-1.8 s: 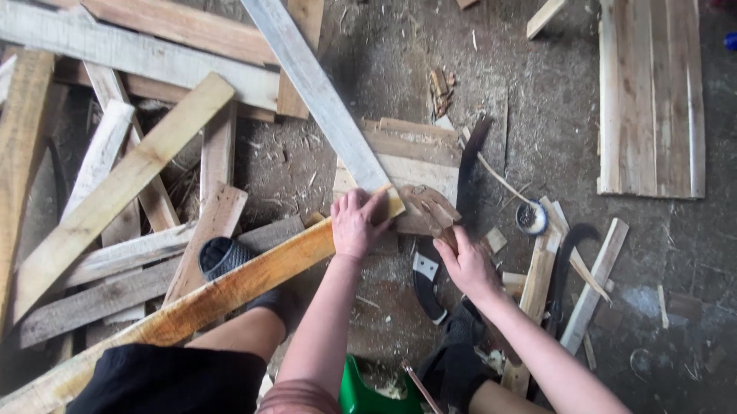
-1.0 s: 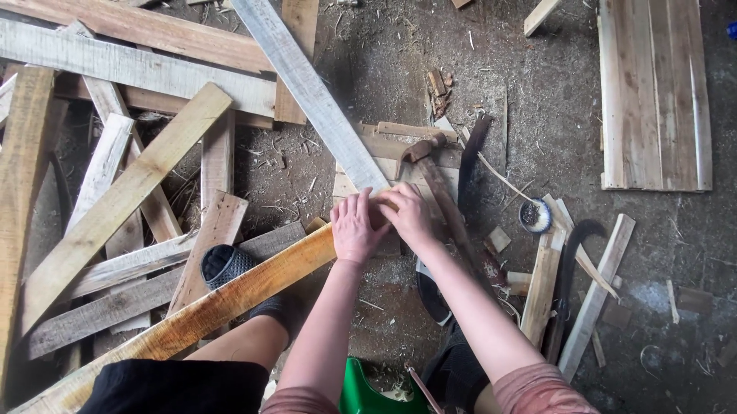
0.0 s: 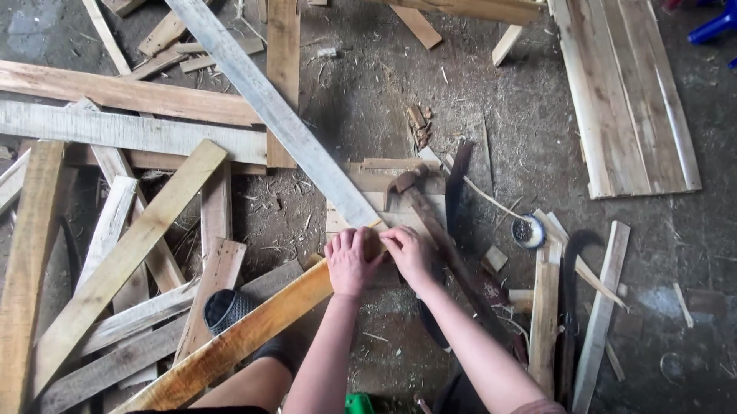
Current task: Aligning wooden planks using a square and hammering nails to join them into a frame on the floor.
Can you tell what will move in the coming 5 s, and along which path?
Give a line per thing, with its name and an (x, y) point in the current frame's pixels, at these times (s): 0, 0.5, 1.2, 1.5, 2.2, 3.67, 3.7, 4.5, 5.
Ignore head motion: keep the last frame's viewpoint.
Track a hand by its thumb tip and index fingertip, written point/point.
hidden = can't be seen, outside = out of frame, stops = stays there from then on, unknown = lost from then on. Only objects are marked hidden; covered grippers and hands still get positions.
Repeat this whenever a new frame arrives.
claw hammer with wooden handle: (433, 228) (433, 228) (433, 228) (433, 228) (433, 228) (433, 228) (433, 228) (442, 267) (436, 267)
left hand: (383, 260)/(366, 230) (382, 262)/(364, 238) (381, 262)/(365, 239) (381, 260)/(366, 235) (376, 253)/(373, 240) (377, 248)/(373, 247) stops
right hand: (382, 240)/(381, 237) (381, 241)/(379, 238) (381, 239)/(379, 237) (381, 240)/(379, 238) (377, 243)/(375, 243) (398, 224)/(404, 213) (405, 223)/(417, 206) (419, 270)/(425, 266) (413, 267)/(418, 256)

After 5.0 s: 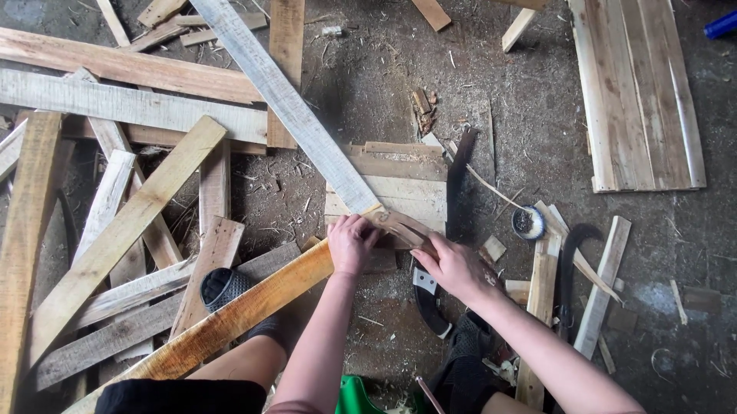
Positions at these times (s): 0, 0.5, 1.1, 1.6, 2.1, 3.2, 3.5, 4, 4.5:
right hand: (414, 251)/(420, 239) (411, 252)/(418, 239) (410, 252)/(416, 242) (410, 253)/(417, 239) (417, 247)/(420, 242) (414, 253)/(421, 246) (420, 251)/(423, 244) (427, 249)/(434, 244) (415, 246)/(420, 239)

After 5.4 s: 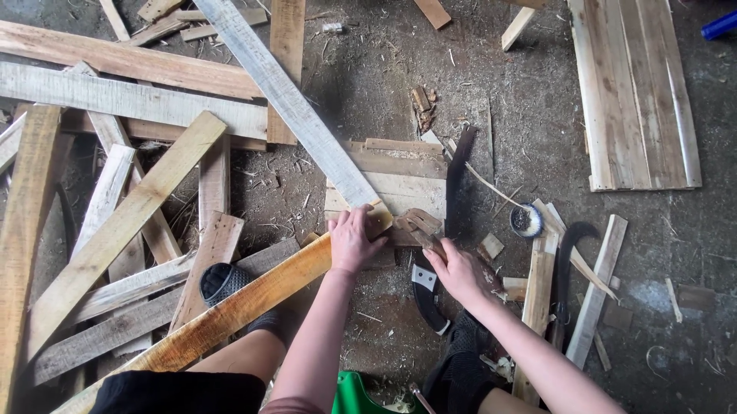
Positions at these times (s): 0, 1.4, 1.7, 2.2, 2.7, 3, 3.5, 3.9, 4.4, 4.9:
right hand: (425, 253)/(434, 248) (409, 256)/(418, 246) (417, 252)/(423, 244) (421, 250)/(425, 240) (419, 253)/(424, 243) (421, 252)/(430, 235) (424, 252)/(434, 233) (424, 250)/(435, 231) (425, 253)/(428, 237) (420, 248)/(418, 227)

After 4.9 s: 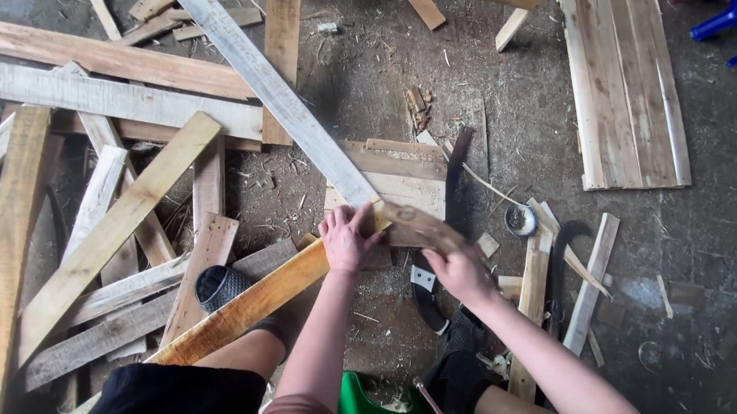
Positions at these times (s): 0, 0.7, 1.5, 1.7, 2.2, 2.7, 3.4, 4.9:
claw hammer with wooden handle: (449, 243) (437, 240) (455, 255) (467, 282) (433, 248) (433, 253) (432, 254) (450, 235)
right hand: (420, 245)/(418, 224) (409, 245)/(422, 238) (411, 258)/(423, 239) (427, 273)/(432, 257) (412, 248)/(421, 246) (410, 248)/(419, 239) (409, 253)/(419, 252) (432, 233)/(445, 222)

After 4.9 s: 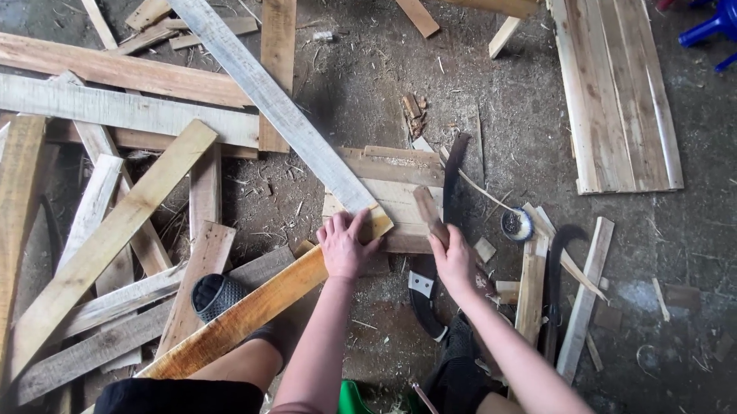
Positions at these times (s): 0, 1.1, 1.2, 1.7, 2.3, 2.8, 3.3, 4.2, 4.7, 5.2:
claw hammer with wooden handle: (447, 241) (429, 224) (429, 224) (429, 224) (429, 224) (429, 224) (429, 224) (427, 259) (432, 252) (434, 255)
left hand: (379, 243)/(367, 213) (380, 245)/(367, 213) (380, 245)/(367, 213) (379, 243)/(367, 213) (380, 244)/(371, 215) (377, 228)/(371, 228) stops
right hand: (429, 239)/(442, 228) (382, 222)/(381, 215) (380, 223)/(379, 219) (379, 223)/(377, 222) (377, 225)/(377, 226) (377, 227)/(374, 226) (404, 217)/(427, 192) (401, 254)/(409, 240) (405, 247)/(413, 236) (409, 252)/(421, 245)

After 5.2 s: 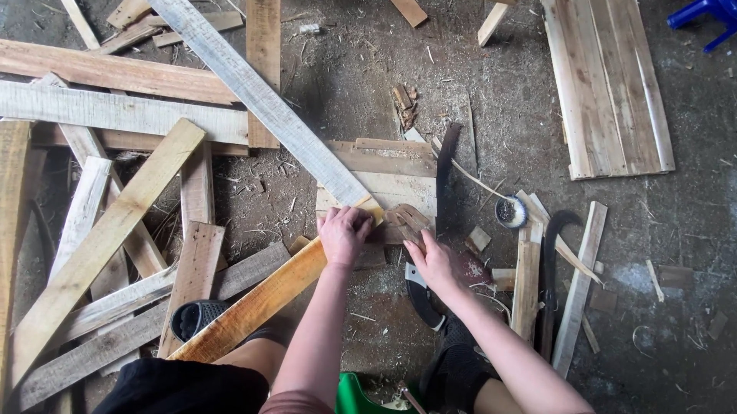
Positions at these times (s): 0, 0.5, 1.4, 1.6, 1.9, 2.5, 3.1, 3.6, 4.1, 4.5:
long orange-brown plank: (243, 314) (243, 313) (246, 317) (246, 318) (247, 317) (247, 320) (243, 319) (207, 313) (220, 319) (218, 317)
left hand: (371, 225)/(365, 221) (368, 235)/(358, 206) (360, 243)/(348, 209) (357, 244)/(348, 209) (358, 245)/(348, 209) (358, 245)/(349, 209) (353, 246)/(344, 211) (347, 249)/(343, 210) stops
right hand: (404, 245)/(417, 238) (399, 239)/(414, 228) (396, 236)/(413, 227) (397, 236)/(413, 227) (397, 236)/(412, 229) (396, 238)/(406, 230) (399, 226)/(412, 222) (397, 234)/(408, 228) (401, 241)/(404, 236) (396, 231)/(405, 233)

